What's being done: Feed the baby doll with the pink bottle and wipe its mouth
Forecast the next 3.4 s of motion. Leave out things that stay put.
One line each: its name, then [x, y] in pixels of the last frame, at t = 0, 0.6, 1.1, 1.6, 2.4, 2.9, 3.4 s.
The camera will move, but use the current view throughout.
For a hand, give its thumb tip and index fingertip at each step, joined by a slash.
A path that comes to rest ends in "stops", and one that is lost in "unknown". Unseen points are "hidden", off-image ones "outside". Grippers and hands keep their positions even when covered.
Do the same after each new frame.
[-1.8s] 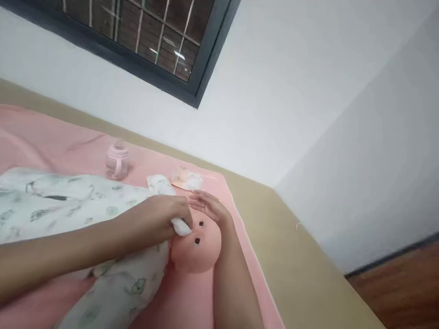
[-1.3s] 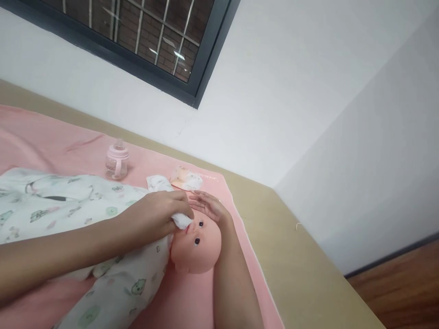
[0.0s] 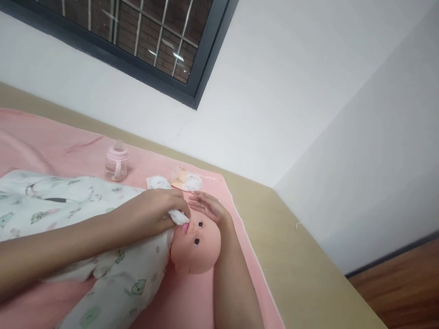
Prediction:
white wipe: [178, 217] [171, 181] [200, 172] [195, 175] [185, 186] stops
pink baby bottle: [117, 163] [117, 163] [117, 163] [117, 163] [115, 161] [115, 160] [118, 146]
left hand: [174, 218]/[186, 225] [176, 188]/[179, 171] [157, 153]/[156, 144] [129, 126]/[125, 123] [116, 163]/[118, 145] [115, 163]/[118, 154] [127, 151]/[124, 138]
right hand: [198, 195]/[194, 193] [191, 198]/[174, 192] [207, 177]/[204, 176] [195, 188]/[196, 176] [225, 190]/[223, 189] [218, 193]/[215, 195] [213, 197]/[219, 189]

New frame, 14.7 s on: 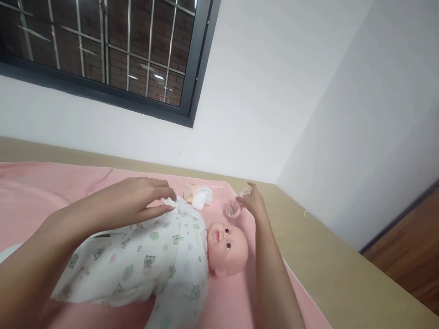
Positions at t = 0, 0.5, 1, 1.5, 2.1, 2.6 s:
pink baby bottle: [236, 206] [194, 194] [173, 185] [135, 185] [126, 190] [122, 192]
clear bottle cap: [246, 194] [216, 184] [231, 175] [230, 208] [229, 208] hidden
left hand: [173, 205]/[173, 205] [193, 207]/[196, 177] [174, 194]/[179, 174] [133, 190]/[141, 178] [127, 191]/[128, 182] [123, 185]/[116, 162]
right hand: [240, 199]/[247, 184] [197, 197]/[206, 163] [216, 180]/[229, 158] [224, 210]/[230, 202] [223, 212]/[233, 199] [234, 200]/[235, 197]

